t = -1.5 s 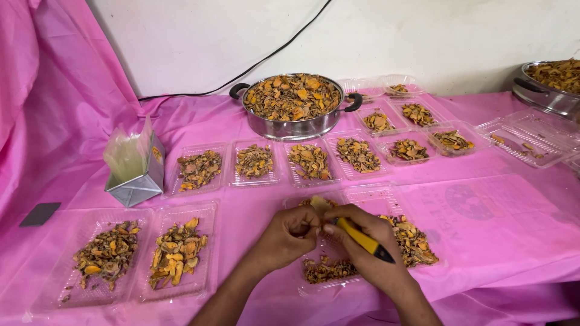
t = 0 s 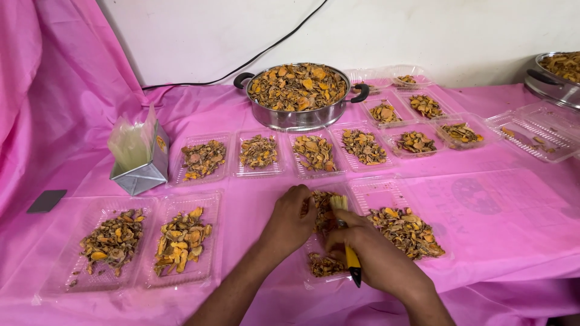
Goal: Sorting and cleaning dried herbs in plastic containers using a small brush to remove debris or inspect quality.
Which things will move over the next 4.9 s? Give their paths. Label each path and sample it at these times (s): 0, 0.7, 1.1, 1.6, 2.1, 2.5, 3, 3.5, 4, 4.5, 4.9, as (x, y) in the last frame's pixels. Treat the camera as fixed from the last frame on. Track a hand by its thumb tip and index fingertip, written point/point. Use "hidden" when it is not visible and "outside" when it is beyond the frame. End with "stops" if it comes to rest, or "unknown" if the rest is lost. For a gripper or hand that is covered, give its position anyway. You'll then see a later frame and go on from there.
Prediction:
small brush with yellow and black handle: (348, 241) (365, 228) (356, 225) (358, 246) (369, 246) (360, 224) (355, 222) (359, 242) (379, 238) (384, 236) (375, 239)
small dried herb slice: hidden (333, 220) (330, 215) (317, 200) (322, 196) (326, 201) (329, 207) (315, 200) hidden hidden hidden
left hand: (312, 201)/(309, 209) (330, 216)/(326, 227) (329, 215)/(327, 224) (320, 201)/(315, 213) (320, 199)/(313, 211) (321, 202)/(316, 212) (327, 210)/(327, 219) (318, 205)/(313, 210) (311, 203)/(310, 207) (306, 208)/(310, 209) (301, 215)/(311, 214)
right hand: (355, 259)/(325, 258) (343, 229)/(339, 228) (333, 219)/(331, 214) (348, 232)/(348, 217) (355, 233)/(351, 223) (346, 212)/(336, 205) (335, 213)/(330, 210) (342, 228)/(340, 214) (361, 225)/(350, 218) (361, 229)/(359, 217) (372, 264)/(346, 248)

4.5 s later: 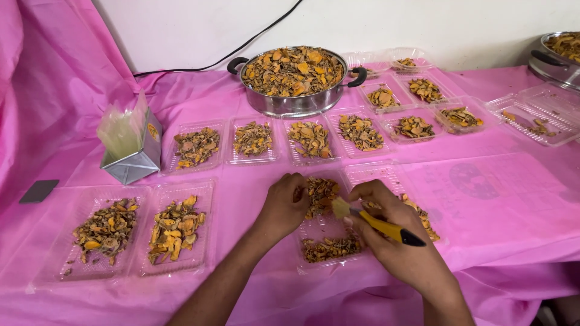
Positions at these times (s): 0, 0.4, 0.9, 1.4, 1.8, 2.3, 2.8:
small brush with yellow and black handle: (378, 224) (369, 227) (344, 231) (354, 203) (351, 201) (374, 221) (344, 228)
small dried herb slice: hidden hidden hidden (330, 209) (326, 206) (314, 188) (306, 186)
left hand: (301, 196)/(306, 197) (296, 203)/(306, 202) (297, 204)/(311, 201) (324, 212)/(326, 218) (326, 208)/(324, 217) (309, 200)/(305, 202) (307, 194)/(304, 196)
right hand: (355, 217)/(353, 205) (366, 252)/(340, 236) (349, 249)/(324, 247) (346, 219)/(334, 211) (332, 206)/(328, 205) (352, 204)/(358, 185) (335, 220)/(328, 218)

